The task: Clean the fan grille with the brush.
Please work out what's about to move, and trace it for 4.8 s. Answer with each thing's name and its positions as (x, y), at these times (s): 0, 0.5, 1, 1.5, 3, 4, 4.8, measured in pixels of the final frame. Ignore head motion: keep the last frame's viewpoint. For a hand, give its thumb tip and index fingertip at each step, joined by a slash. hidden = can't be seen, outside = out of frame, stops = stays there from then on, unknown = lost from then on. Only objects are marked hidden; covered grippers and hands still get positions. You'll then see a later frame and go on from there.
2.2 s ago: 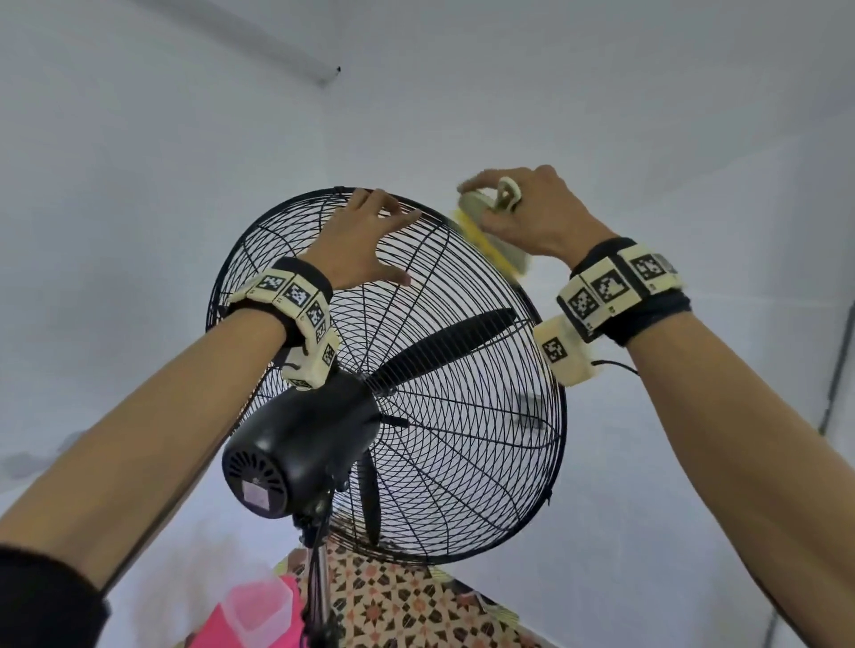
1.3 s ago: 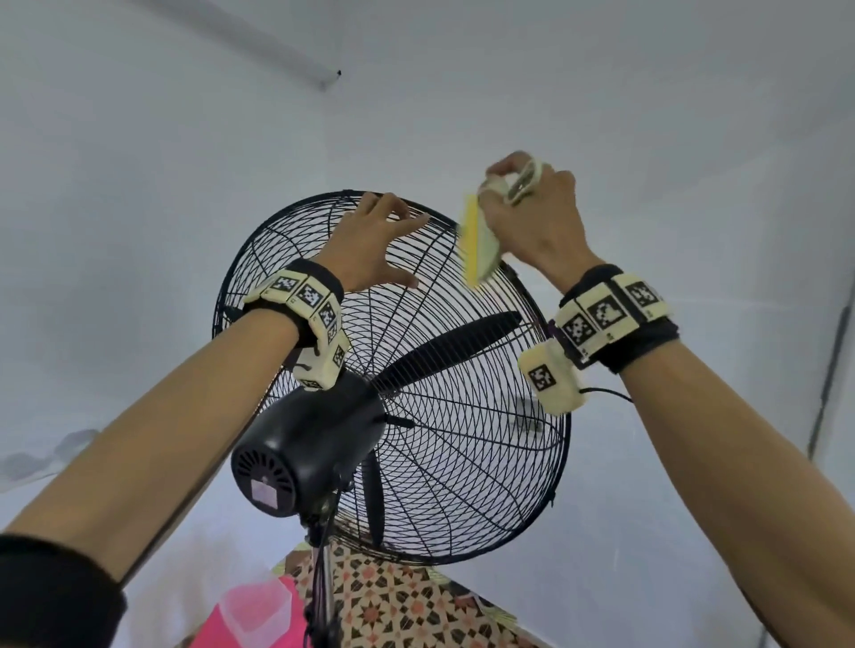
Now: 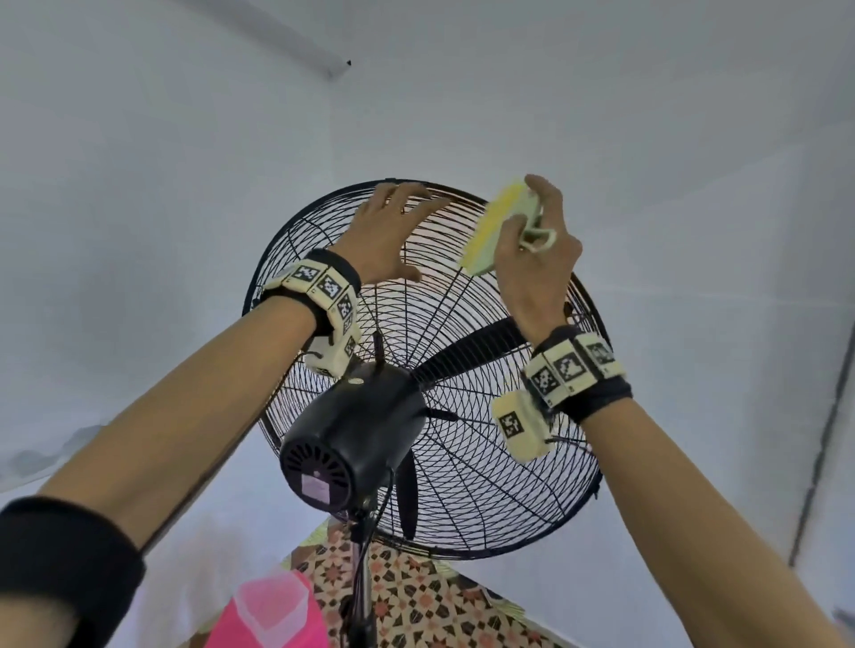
pale green hand brush with yellow bristles: (502, 227) (447, 279) (440, 304) (458, 295) (433, 311) (361, 317) (397, 292)
left hand: (418, 279)/(439, 198) (422, 275)/(437, 203) (427, 276)/(441, 203) (430, 277)/(441, 203) (398, 283)/(373, 209) (369, 290)/(358, 223) (357, 286)/(358, 221)
right hand: (524, 215)/(528, 183) (443, 285)/(441, 276) (444, 301)/(447, 295) (443, 321)/(449, 317) (419, 342)/(428, 338) (370, 356)/(360, 334) (388, 332)/(384, 305)

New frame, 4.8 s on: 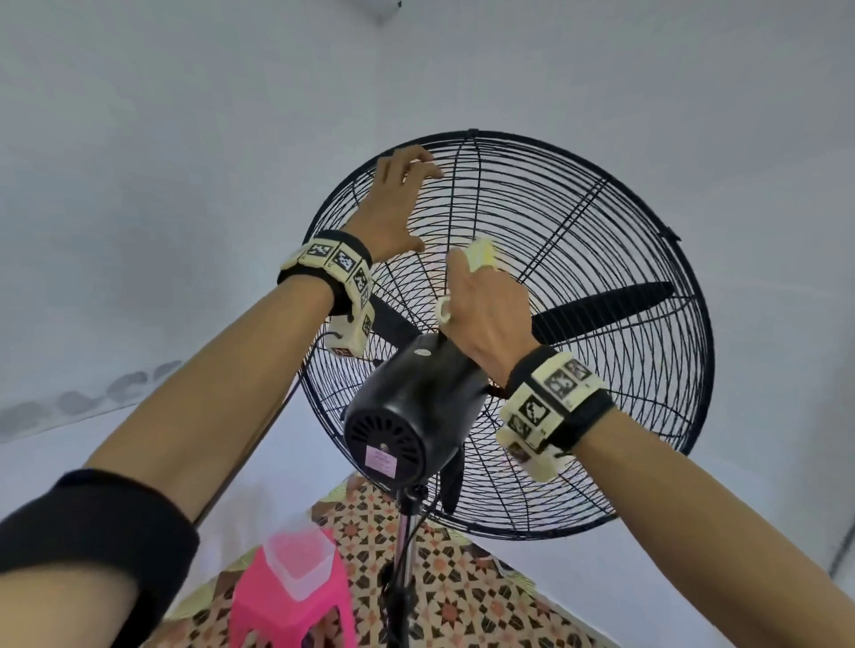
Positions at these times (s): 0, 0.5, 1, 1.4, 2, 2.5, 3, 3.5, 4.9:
pale green hand brush with yellow bristles: (476, 259) (439, 247) (487, 234) (486, 215) (449, 213) (452, 183) (473, 161) (505, 154) (506, 186)
right hand: (461, 303)/(459, 273) (442, 295)/(436, 265) (462, 279)/(471, 247) (456, 260)/(461, 220) (436, 267)/(431, 231) (434, 240)/(431, 210) (454, 208)/(456, 182) (469, 195)/(480, 166) (499, 135)/(512, 127)

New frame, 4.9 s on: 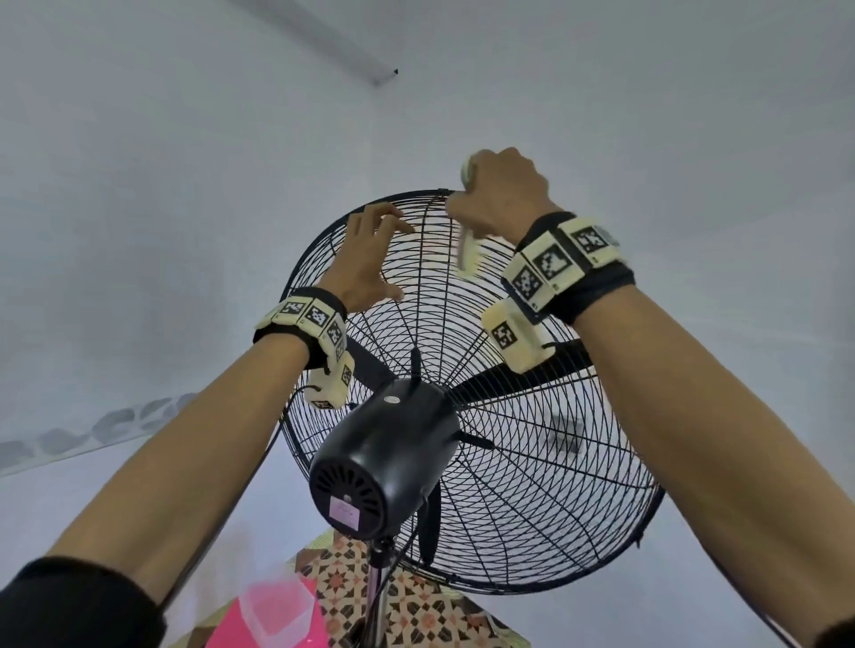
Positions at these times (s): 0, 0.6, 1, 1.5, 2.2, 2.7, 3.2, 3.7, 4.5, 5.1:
pale green hand brush with yellow bristles: (468, 244) (440, 163) (525, 201) (429, 197) (440, 199) (474, 186) (434, 183) (420, 231) (426, 250) (412, 315)
left hand: (402, 301)/(401, 231) (413, 297)/(410, 203) (417, 297)/(412, 201) (409, 297)/(403, 214) (418, 300)/(413, 213) (414, 298)/(411, 199) (417, 299)/(406, 203) (414, 298)/(402, 220) (398, 297)/(391, 219) (400, 297)/(390, 218)
right hand: (460, 201)/(471, 194) (465, 134)/(464, 143) (522, 161)/(532, 176) (448, 160)/(451, 168) (458, 155)/(467, 167) (493, 148)/(496, 159) (456, 161)/(468, 158) (433, 206)/(451, 201) (432, 265)/(441, 263) (418, 346)/(422, 338)

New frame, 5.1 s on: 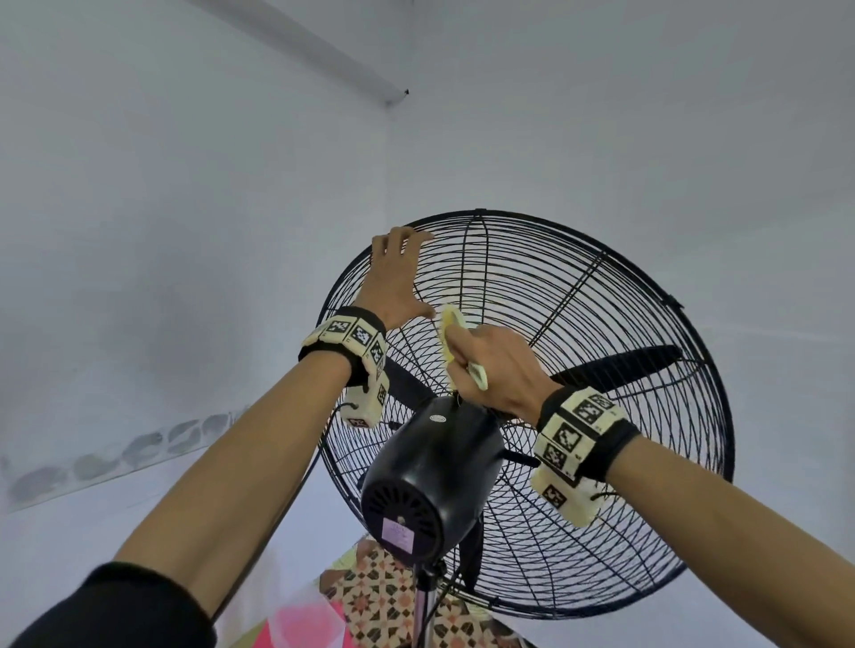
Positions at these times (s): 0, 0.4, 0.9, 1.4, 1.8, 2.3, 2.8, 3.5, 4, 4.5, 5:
pale green hand brush with yellow bristles: (453, 334) (457, 340) (460, 320) (488, 260) (671, 206) (651, 242) (588, 246) (567, 256) (568, 241) (552, 219) (557, 219)
left hand: (436, 316)/(424, 238) (435, 314)/(422, 237) (436, 315)/(422, 238) (434, 319)/(423, 241) (555, 231)/(558, 202) (630, 237)/(564, 259) (616, 240)/(582, 254) (627, 323)/(577, 288) (649, 336)/(597, 289) (602, 302)/(585, 228) (598, 358)/(606, 252)
right hand: (459, 366)/(464, 358) (462, 364)/(465, 354) (463, 344)/(470, 340) (490, 265)/(504, 266) (671, 211)/(678, 176) (648, 255)/(659, 193) (599, 262)/(591, 238) (576, 254)/(561, 251) (577, 236)/(560, 236) (562, 216)/(542, 192) (566, 215)/(547, 195)

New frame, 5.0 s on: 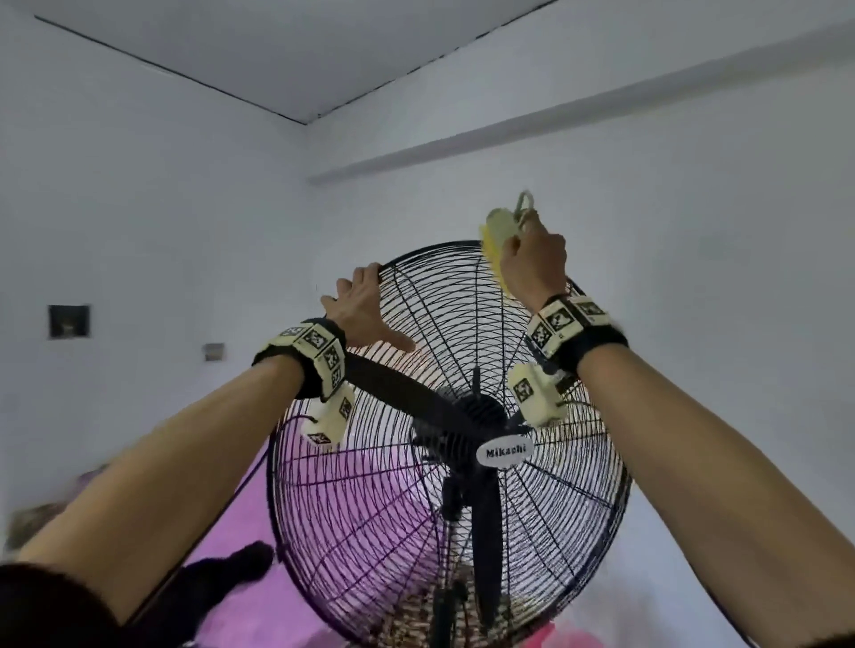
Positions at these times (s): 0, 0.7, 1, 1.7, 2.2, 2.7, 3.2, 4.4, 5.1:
pale green hand brush with yellow bristles: (500, 243) (442, 232) (503, 218) (423, 247) (466, 250) (436, 271) (458, 295) (462, 315) (471, 343)
left hand: (416, 349)/(374, 269) (425, 354)/(377, 272) (430, 354)/(378, 269) (410, 334)/(387, 258) (409, 339)/(390, 260) (415, 339)/(395, 258) (410, 340)/(398, 265) (406, 374)/(384, 278) (411, 374)/(386, 280)
right hand: (516, 236)/(521, 220) (467, 245)/(458, 220) (516, 222)/(513, 201) (444, 270)/(438, 270) (476, 285)/(468, 272) (453, 270)/(444, 246) (477, 307)/(477, 277) (481, 323)/(484, 294) (487, 361)/(494, 332)

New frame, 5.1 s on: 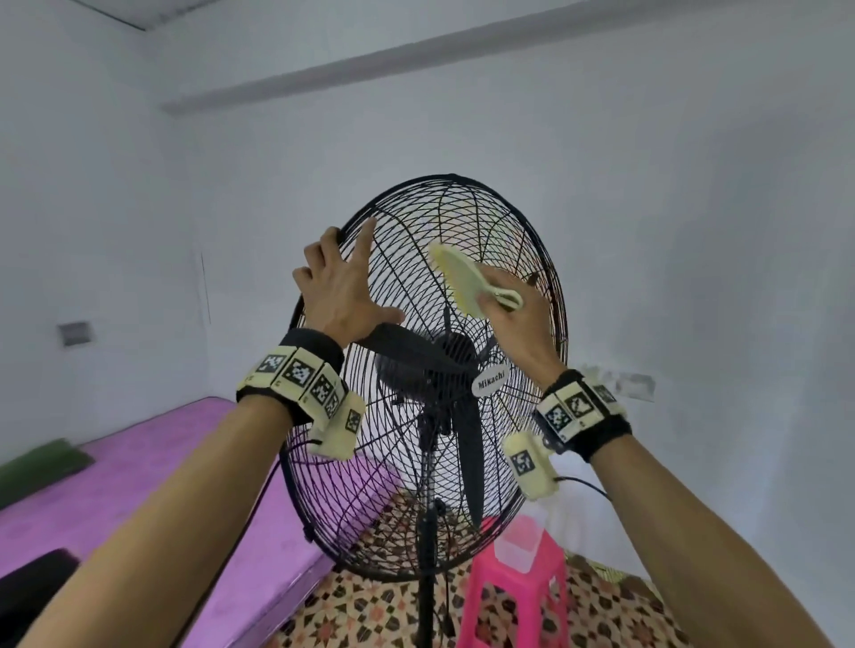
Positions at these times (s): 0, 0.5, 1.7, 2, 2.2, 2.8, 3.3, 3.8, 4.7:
pale green hand brush with yellow bristles: (462, 278) (482, 288) (492, 349) (498, 350) (481, 363) (482, 361) (500, 354) (470, 335) (470, 323)
left hand: (403, 316)/(364, 220) (396, 316)/(358, 221) (386, 310)/(349, 221) (384, 311)/(346, 222) (385, 311)/(347, 222) (389, 312)/(351, 222) stops
right hand: (481, 293)/(482, 265) (498, 303)/(499, 276) (508, 367)/(510, 344) (512, 373)/(515, 349) (502, 383)/(505, 358) (499, 384)/(499, 361) (511, 378)/(511, 356) (488, 358)/(490, 335) (487, 352)/(491, 333)

